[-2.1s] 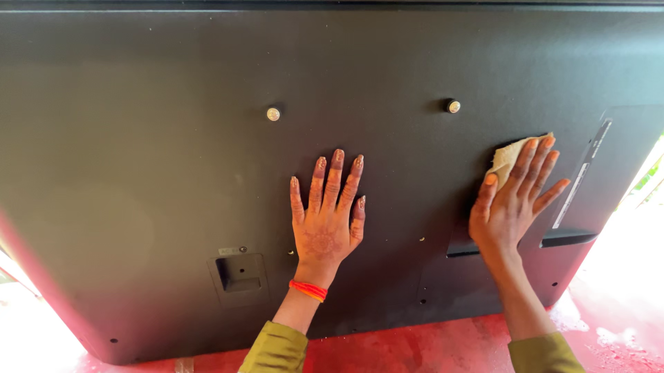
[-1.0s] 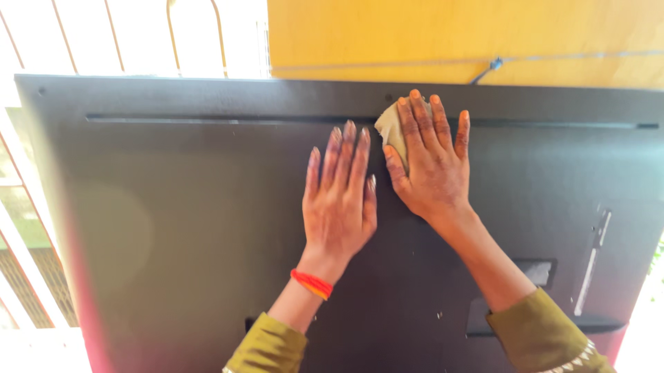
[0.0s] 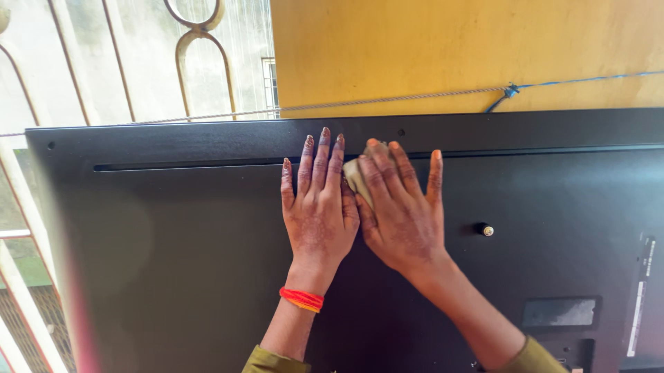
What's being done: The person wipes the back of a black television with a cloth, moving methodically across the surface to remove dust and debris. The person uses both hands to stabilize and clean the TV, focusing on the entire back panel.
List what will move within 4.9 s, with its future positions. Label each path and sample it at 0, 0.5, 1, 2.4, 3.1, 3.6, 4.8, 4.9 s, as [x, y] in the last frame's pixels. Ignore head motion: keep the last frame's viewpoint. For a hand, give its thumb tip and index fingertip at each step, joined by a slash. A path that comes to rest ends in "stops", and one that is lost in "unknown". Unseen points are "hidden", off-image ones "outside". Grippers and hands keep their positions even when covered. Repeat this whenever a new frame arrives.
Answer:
beige cleaning cloth: [371, 184] [465, 201] [460, 192] [462, 171] [474, 172] [553, 166] [421, 190] [427, 191]
left hand: [343, 182]/[337, 138] [345, 179]/[339, 137] [344, 179]/[337, 136] [365, 183]/[339, 134] [367, 154]/[344, 114] [371, 158]/[362, 117] [367, 163]/[364, 118] [369, 163]/[365, 120]
right hand: [363, 196]/[364, 155] [447, 180]/[475, 133] [444, 197]/[459, 150] [443, 147]/[456, 103] [456, 147]/[467, 103] [539, 141]/[572, 105] [393, 184]/[388, 149] [400, 184]/[398, 151]

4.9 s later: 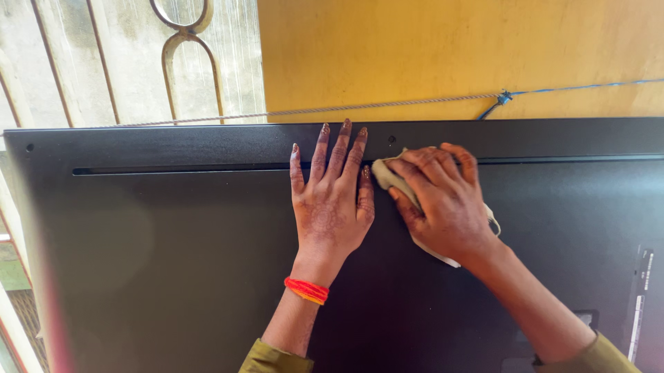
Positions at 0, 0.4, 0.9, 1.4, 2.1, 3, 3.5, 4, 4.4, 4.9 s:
beige cleaning cloth: [423, 201] [468, 198] [498, 200] [415, 196] [412, 179] [417, 173] [388, 178] [216, 174] [259, 175] [338, 178]
left hand: [364, 173]/[359, 130] [364, 173]/[360, 130] [363, 175]/[360, 132] [359, 175]/[360, 138] [345, 177]/[352, 137] [219, 199]/[211, 159] [200, 203]/[189, 161] [204, 225]/[179, 175] [184, 228]/[170, 179] [97, 206]/[79, 168]
right hand: [396, 194]/[393, 160] [453, 185]/[456, 157] [496, 186]/[501, 165] [390, 202]/[382, 164] [396, 184]/[390, 144] [399, 166]/[397, 133] [370, 168]/[369, 127] [188, 182]/[176, 142] [241, 193]/[232, 146] [317, 160]/[329, 123]

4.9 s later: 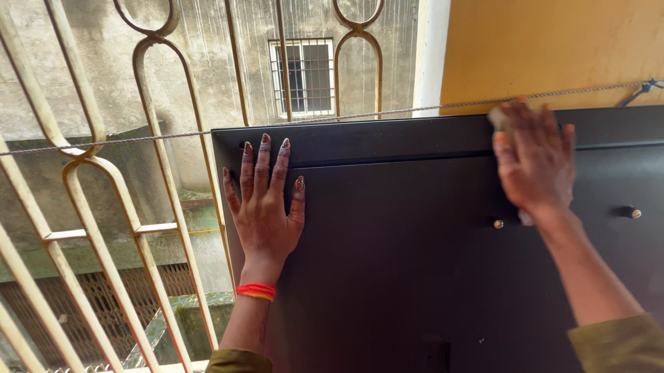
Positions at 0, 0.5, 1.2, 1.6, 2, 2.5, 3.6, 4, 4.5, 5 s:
beige cleaning cloth: [519, 153] [333, 160] [362, 209] [451, 192] [449, 188] [433, 200] [419, 215] [432, 315] [455, 254] [498, 250]
left hand: [299, 180]/[286, 145] [284, 182]/[275, 143] [283, 181]/[266, 143] [286, 180]/[269, 143] [278, 186]/[262, 148] [330, 232]/[307, 198] [357, 263]/[343, 230] [360, 266]/[349, 232] [359, 265]/[346, 232] [385, 282]/[389, 248]
right hand: [497, 137]/[508, 102] [301, 167]/[294, 127] [331, 223]/[328, 182] [423, 196]/[442, 155] [422, 201]/[436, 158] [404, 221]/[405, 180] [394, 248]/[378, 212] [417, 347]/[383, 336] [432, 279]/[417, 245] [477, 271]/[460, 241]

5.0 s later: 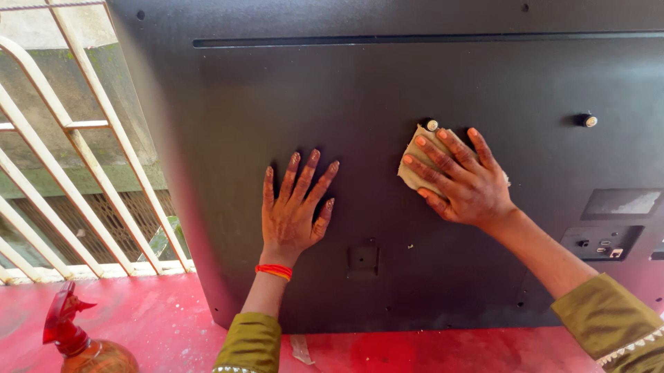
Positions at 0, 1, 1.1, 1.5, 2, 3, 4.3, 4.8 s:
beige cleaning cloth: [443, 168] [461, 161] [453, 177] [414, 257] [389, 156] [350, 102] [283, 115] [357, 116]
left hand: [327, 195]/[331, 162] [323, 194]/[328, 162] [322, 194]/[327, 163] [321, 195]/[324, 164] [321, 198]/[323, 167] [313, 203]/[308, 171] [306, 205]/[295, 175] [307, 208]/[297, 176]
right hand: [420, 188]/[406, 158] [436, 176]/[434, 142] [428, 191]/[424, 159] [400, 275]/[380, 257] [366, 179]/[352, 140] [323, 124]/[321, 68] [261, 142]/[239, 88] [332, 126]/[343, 68]

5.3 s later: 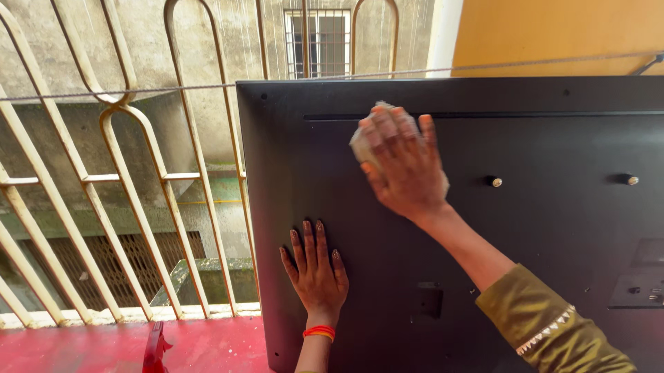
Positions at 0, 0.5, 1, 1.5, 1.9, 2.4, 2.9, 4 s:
beige cleaning cloth: [392, 153] [383, 256] [422, 199] [392, 268] [438, 222] [453, 240] [473, 273] [567, 203]
left hand: [333, 251]/[318, 224] [328, 252]/[317, 224] [328, 252]/[317, 224] [328, 254]/[319, 226] [328, 254]/[319, 226] [330, 258]/[317, 231] [397, 255]/[387, 225] [483, 200]/[498, 170]
right hand: [365, 164]/[367, 124] [360, 281]/[344, 247] [396, 214]/[398, 177] [371, 292]/[356, 258] [414, 237]/[408, 206] [430, 259]/[418, 229] [456, 292]/[438, 268] [550, 202]/[560, 167]

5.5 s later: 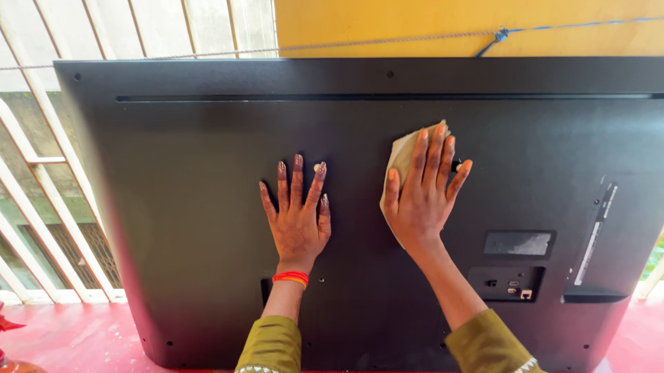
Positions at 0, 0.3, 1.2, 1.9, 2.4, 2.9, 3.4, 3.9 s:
beige cleaning cloth: [413, 176] [428, 209] [485, 158] [363, 147] [375, 197] [448, 214] [488, 222] [376, 234]
left hand: [322, 195]/[321, 164] [322, 195]/[322, 163] [324, 198]/[324, 165] [326, 197]/[324, 165] [321, 196]/[319, 164] [318, 199]/[316, 167] [320, 234]/[317, 206] [318, 241]/[316, 212]
right hand: [394, 168]/[427, 133] [407, 214]/[426, 176] [470, 145]/[480, 107] [338, 157]/[331, 116] [352, 205]/[357, 167] [428, 217]/[442, 179] [479, 208]/[516, 184] [360, 244]/[370, 208]

